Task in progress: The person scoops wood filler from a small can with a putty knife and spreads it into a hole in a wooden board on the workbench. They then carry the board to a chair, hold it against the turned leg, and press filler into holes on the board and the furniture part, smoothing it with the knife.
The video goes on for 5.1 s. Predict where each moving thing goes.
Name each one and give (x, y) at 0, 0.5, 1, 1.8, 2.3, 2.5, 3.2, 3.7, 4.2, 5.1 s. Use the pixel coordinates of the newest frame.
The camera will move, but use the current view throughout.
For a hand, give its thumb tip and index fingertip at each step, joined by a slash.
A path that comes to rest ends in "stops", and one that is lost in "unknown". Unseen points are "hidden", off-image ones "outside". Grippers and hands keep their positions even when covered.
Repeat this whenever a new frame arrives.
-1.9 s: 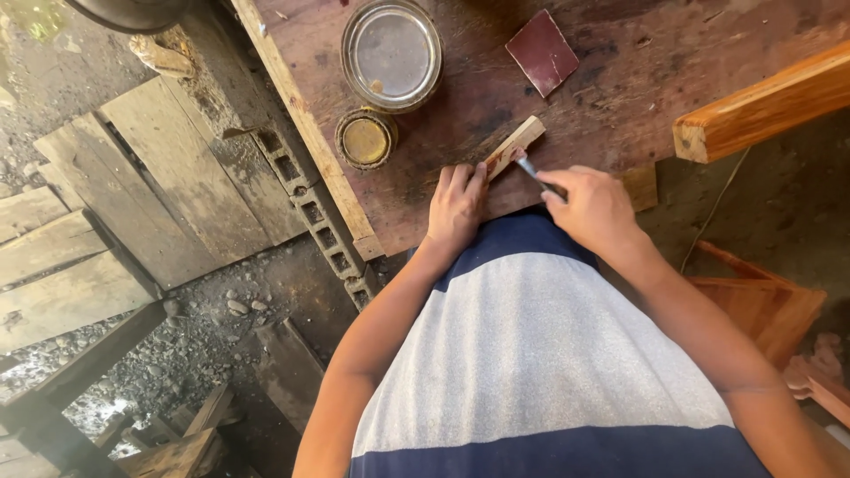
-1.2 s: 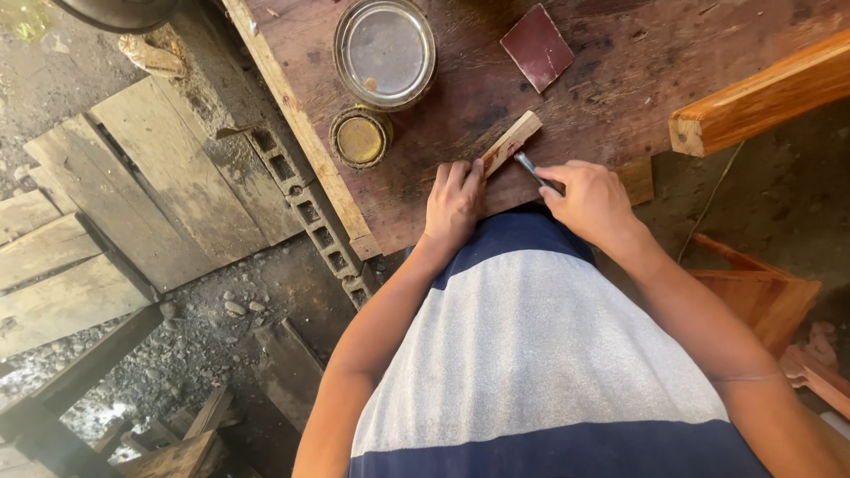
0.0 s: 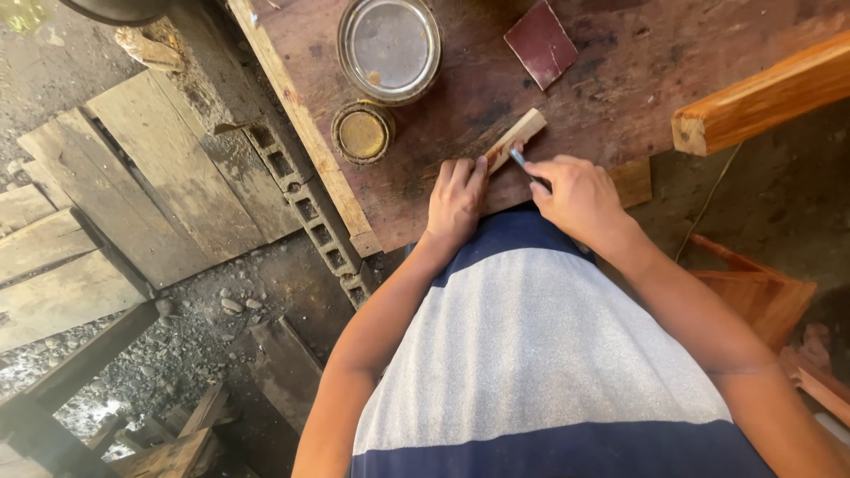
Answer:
putty knife with black handle: (531, 171) (544, 163) (539, 155) (548, 162) (565, 188) (589, 184) (584, 187) (514, 187) (399, 247) (421, 167)
small wooden strip: (506, 146) (508, 146) (507, 146) (506, 146) (505, 144) (503, 144) (488, 156) stops
small round can lid: (361, 134) (361, 134) (361, 134) (361, 134) (361, 134) (361, 134) (364, 144) (336, 225) (363, 243) (370, 204)
left hand: (483, 180)/(484, 155) (482, 179)/(485, 154) (489, 180)/(483, 155) (487, 176)/(481, 154) (486, 176)/(482, 154) (479, 174)/(478, 148) (384, 171)/(368, 113) (293, 241)/(346, 197) (307, 253)/(373, 218) (374, 222)/(350, 174)
right hand: (534, 182)/(530, 161) (540, 182)/(539, 163) (545, 175)/(541, 149) (548, 173)/(548, 151) (557, 174)/(545, 165) (584, 166)/(572, 159) (584, 182)/(575, 155) (519, 216)/(505, 172) (422, 275)/(391, 235) (439, 195)/(426, 158)

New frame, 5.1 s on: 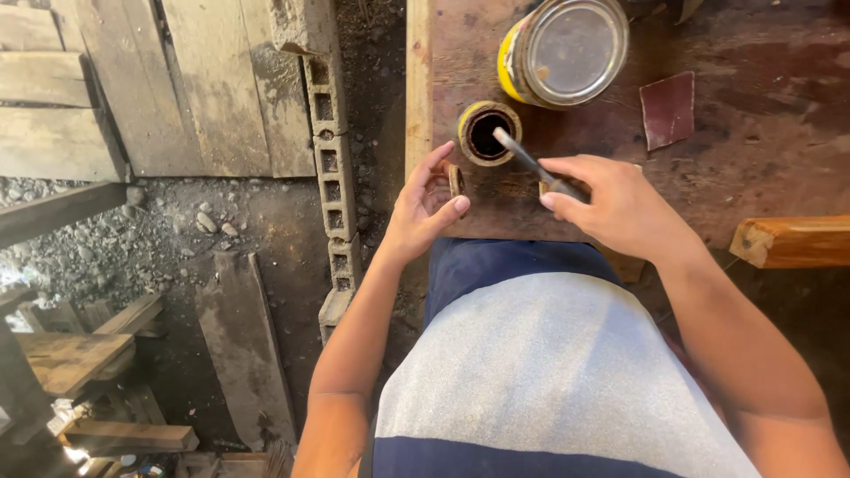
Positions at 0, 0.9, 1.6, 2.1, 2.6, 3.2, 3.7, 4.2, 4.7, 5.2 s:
putty knife with black handle: (538, 169) (528, 158) (579, 186) (638, 228) (645, 224) (610, 207) (606, 207) (615, 213) (629, 203) (607, 212)
small wooden strip: (547, 190) (547, 190) (547, 190) (547, 190) (593, 182) stops
small round can lid: (454, 182) (459, 182) (457, 166) (492, 136) stops
left hand: (463, 201)/(451, 147) (477, 197)/(460, 146) (482, 190)/(451, 131) (506, 168)/(508, 100) (551, 220)/(563, 191) (554, 196)/(568, 173) (555, 194)/(567, 172) (554, 193)/(568, 170) (558, 196)/(571, 176) (556, 201)/(568, 178)
right hand: (546, 201)/(544, 162) (545, 178)/(527, 157) (599, 200)/(568, 177) (667, 251)/(632, 218) (648, 233)/(649, 219) (613, 232)/(612, 213) (609, 234)/(610, 215) (615, 234)/(617, 213) (622, 221)/(627, 197) (603, 234)/(608, 209)

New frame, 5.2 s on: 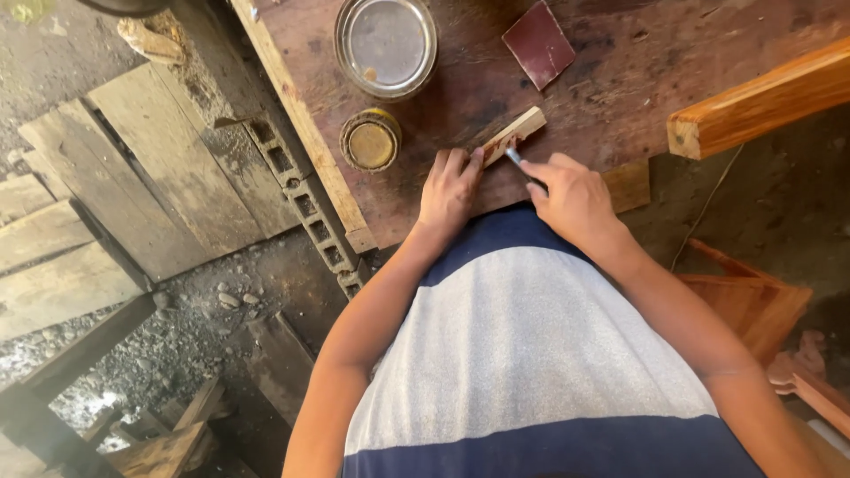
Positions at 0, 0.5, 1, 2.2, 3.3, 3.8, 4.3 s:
putty knife with black handle: (523, 166) (540, 168) (524, 161) (559, 194) (554, 183) (587, 206) (466, 177)
small round can lid: (369, 143) (369, 143) (369, 143) (369, 143) (369, 143) (370, 144) (318, 171)
left hand: (478, 173)/(479, 147) (478, 175)/(482, 151) (474, 181)/(482, 151) (481, 177)/(480, 149) (485, 179)/(480, 155) (394, 154)/(359, 114) (339, 178)/(302, 136)
right hand: (529, 188)/(524, 163) (540, 185)/(535, 161) (528, 186)/(524, 162) (546, 178)/(540, 156) (556, 198)/(551, 177) (580, 203)/(567, 177) (461, 193)/(448, 156)

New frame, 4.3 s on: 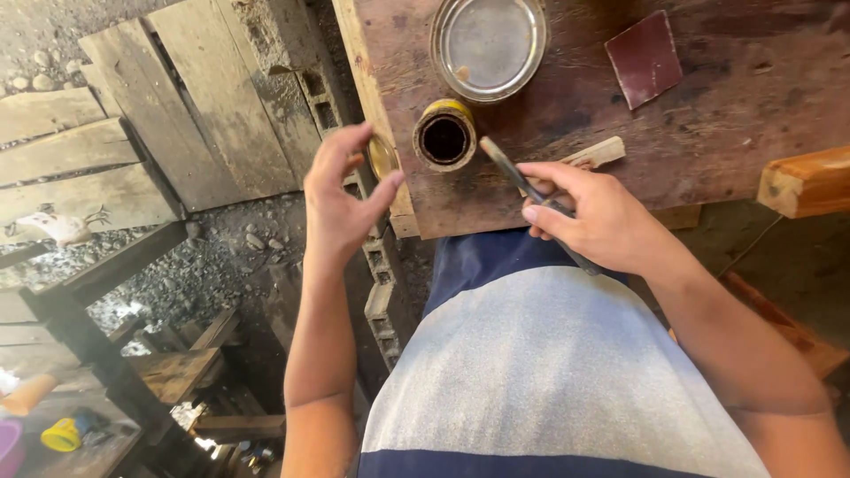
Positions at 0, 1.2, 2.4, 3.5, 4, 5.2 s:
putty knife with black handle: (537, 197) (509, 163) (619, 229) (634, 215) (590, 192) (603, 187)
small yellow filler can: (445, 135) (445, 135) (449, 130) outside hidden hidden
small round can lid: (381, 159) (409, 193) (446, 135) hidden hidden hidden
left hand: (404, 174)/(375, 123) (427, 206)/(422, 162) (469, 163)/(458, 119) outside (543, 184)/(553, 159) (541, 187)/(552, 162)
right hand: (529, 213)/(520, 169) (505, 170)/(485, 150) (626, 230)/(606, 206) (632, 226)/(636, 201) (592, 217)/(592, 197) (599, 211)/(606, 185)

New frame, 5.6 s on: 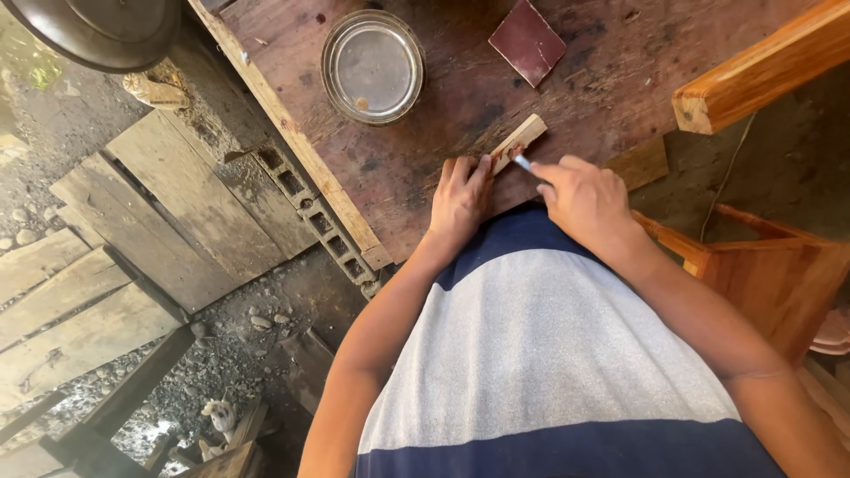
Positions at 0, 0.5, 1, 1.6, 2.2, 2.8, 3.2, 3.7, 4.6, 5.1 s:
right hand: (542, 193)/(538, 173) (536, 188)/(529, 170) (536, 179)/(529, 163) (534, 195)/(529, 172) (541, 177)/(542, 152) (536, 192)/(532, 167) (544, 181)/(541, 156) stops

